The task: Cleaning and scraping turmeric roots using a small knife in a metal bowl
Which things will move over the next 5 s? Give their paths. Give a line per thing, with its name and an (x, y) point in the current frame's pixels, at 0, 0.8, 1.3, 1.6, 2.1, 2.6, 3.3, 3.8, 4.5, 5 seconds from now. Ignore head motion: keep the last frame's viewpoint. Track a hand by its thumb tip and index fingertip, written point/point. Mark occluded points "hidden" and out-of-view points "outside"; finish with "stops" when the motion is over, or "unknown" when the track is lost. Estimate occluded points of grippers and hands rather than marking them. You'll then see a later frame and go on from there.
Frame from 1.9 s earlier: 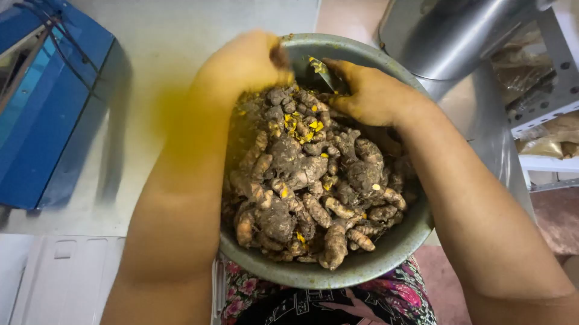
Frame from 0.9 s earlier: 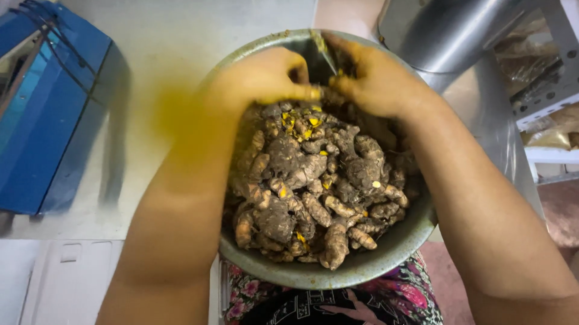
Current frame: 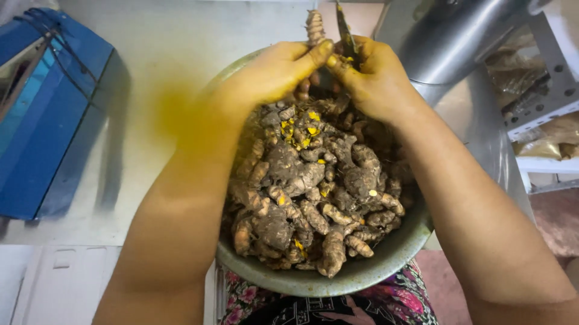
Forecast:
small knife: (346, 38) (349, 23) (325, 34) (332, 29) (321, 45) (309, 66) (312, 54) (321, 41) (324, 38) (305, 67)
curved turmeric root: (314, 43) (302, 36) (299, 42) (309, 40) (307, 39) (307, 37) (305, 41) (305, 41) (306, 41) (306, 51)
left hand: (332, 49)/(324, 77) (299, 2)/(306, 24) (315, 14)/(336, 15) (325, 9)/(340, 11) outside/(347, 13) outside/(345, 14) outside/(343, 8) outside/(344, 19) outside/(343, 2) outside/(345, 28)
right hand: (325, 61)/(327, 63) (339, 39)/(336, 42) (328, 47)/(341, 62) (326, 45)/(332, 50) (311, 58)/(325, 66) (293, 77)/(320, 82) (308, 69)/(319, 77) (316, 55)/(325, 65) (319, 56)/(327, 63) (308, 88)/(319, 90)

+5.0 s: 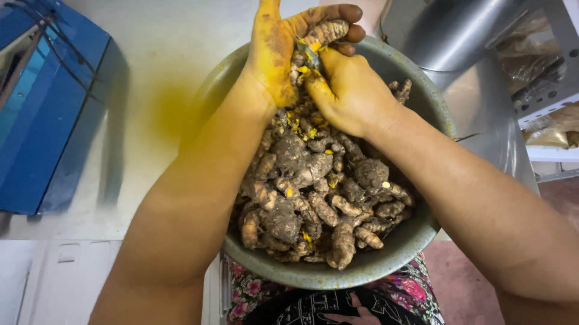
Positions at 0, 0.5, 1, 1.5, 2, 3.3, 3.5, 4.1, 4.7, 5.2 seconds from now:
small knife: (310, 58) (317, 42) (302, 69) (306, 53) (297, 69) (299, 74) (295, 86) (336, 17) (321, 35) (313, 44)
curved turmeric root: (312, 42) (303, 33) (309, 43) (310, 34) (309, 44) (308, 34) (305, 34) (294, 26) (301, 35) (302, 38)
left hand: outside/(353, 17) outside/(337, 2) outside/(350, 11) outside/(354, 5) outside/(362, 21) outside/(339, 1) outside/(334, 1) outside outside/(327, 1) outside/(325, 8)
right hand: (313, 80)/(324, 82) (311, 61)/(325, 65) (304, 83)/(309, 92) (305, 70)/(319, 73) (297, 88)/(314, 91) (290, 84)/(324, 93) (289, 100)/(318, 99) (302, 55)/(335, 24) (308, 55)/(331, 26) (310, 63)/(328, 56)

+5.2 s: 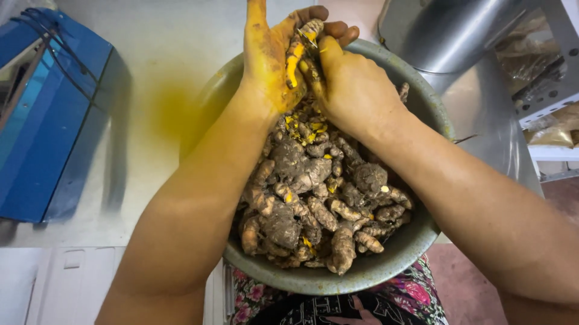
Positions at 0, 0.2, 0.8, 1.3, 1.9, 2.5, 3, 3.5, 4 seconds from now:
small knife: (311, 51) (320, 46) (304, 70) (339, 28) (335, 18) (310, 54) (311, 58) (299, 57) (309, 51)
curved turmeric root: (299, 45) (302, 42) (299, 47) (316, 40) (300, 26) (305, 31) (308, 35) (311, 35) (316, 36)
left hand: outside/(322, 15) outside/(323, 12) outside/(319, 20) outside/(356, 4) outside outside/(325, 2) outside/(329, 10) outside/(331, 9) outside/(337, 6)
right hand: (308, 70)/(326, 61) (308, 66)/(334, 26) (311, 89)/(317, 71) (322, 42)/(320, 52) (332, 33)/(337, 38) (307, 63)/(313, 65) (309, 66)/(320, 74) (301, 79)/(311, 70) (308, 69)/(317, 74)

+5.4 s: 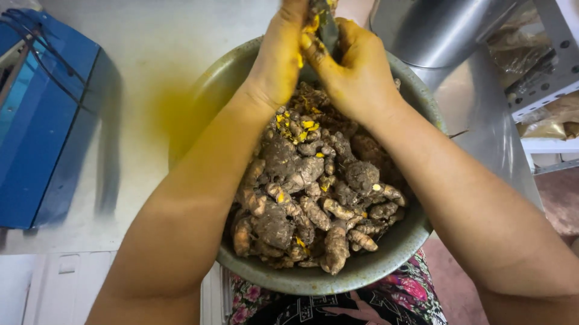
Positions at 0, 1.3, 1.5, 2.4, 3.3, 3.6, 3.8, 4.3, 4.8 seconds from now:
small knife: (327, 29) (292, 46) (325, 13) (313, 31) (340, 8) (349, 0) (353, 10) (333, 21) (309, 34)
curved turmeric root: (310, 27) (303, 23) (299, 17) (299, 22) (314, 24) (330, 11) (335, 14) (309, 24) (293, 25)
left hand: outside/(328, 21) outside outside outside outside (345, 13)/outside (354, 27)/outside outside outside
right hand: (303, 39)/(321, 53) (299, 73)/(315, 65) (325, 42)/(328, 34) (313, 54)/(323, 50) (326, 23)/(333, 36) (329, 15)/(334, 42) (323, 27)/(326, 36) (321, 37)/(317, 30) (300, 52)/(312, 34)

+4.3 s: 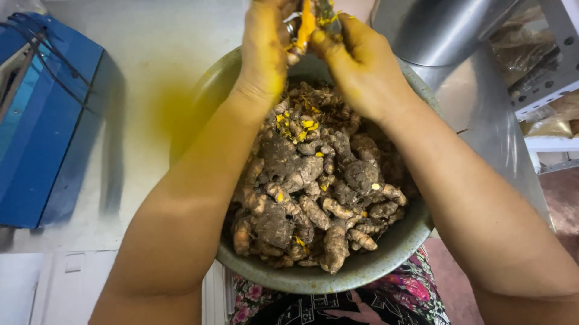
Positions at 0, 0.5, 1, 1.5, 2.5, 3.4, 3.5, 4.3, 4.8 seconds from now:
small knife: (330, 22) (306, 36) (310, 36) (290, 57) (296, 56) (319, 43) (331, 25) (325, 27) (330, 25)
curved turmeric root: (306, 25) (290, 27) (295, 26) (295, 29) (301, 23) (308, 28) (311, 25) (304, 24) (309, 25)
left hand: outside outside outside outside/(291, 1) outside outside outside outside outside/(325, 24)
right hand: (319, 38)/(315, 31) (297, 54)/(310, 35) (313, 61)/(318, 53) (299, 91)/(298, 56) (300, 75)/(305, 83) (297, 56)/(315, 48) (305, 41)/(311, 39) (299, 44)/(303, 44) (296, 47)/(325, 45)

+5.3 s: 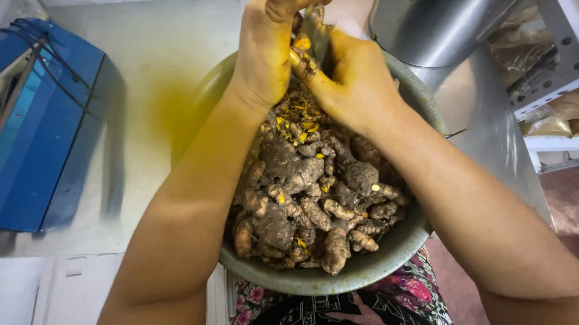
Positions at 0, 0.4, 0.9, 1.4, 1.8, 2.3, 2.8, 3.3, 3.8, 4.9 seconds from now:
small knife: (317, 36) (314, 39) (314, 45) (317, 49) (310, 66) (311, 46) (320, 25) (324, 28) (322, 31) (337, 21)
curved turmeric root: (305, 38) (303, 41) (310, 28) (310, 39) (309, 42) (302, 39) (296, 42) (288, 36) (289, 30) (311, 20)
left hand: outside/(300, 19) outside/(330, 17) outside (304, 7)/(294, 42) outside/(307, 40) outside/(327, 6) outside/(324, 1) outside (303, 4)/(317, 2) outside
right hand: (293, 60)/(319, 66) (297, 60)/(318, 64) (298, 63)/(323, 76) (308, 69)/(322, 70) (307, 82)/(321, 94) (290, 64)/(311, 68) (318, 41)/(324, 40) (306, 43)/(325, 54) (291, 59)/(321, 50) (315, 42)/(327, 65)

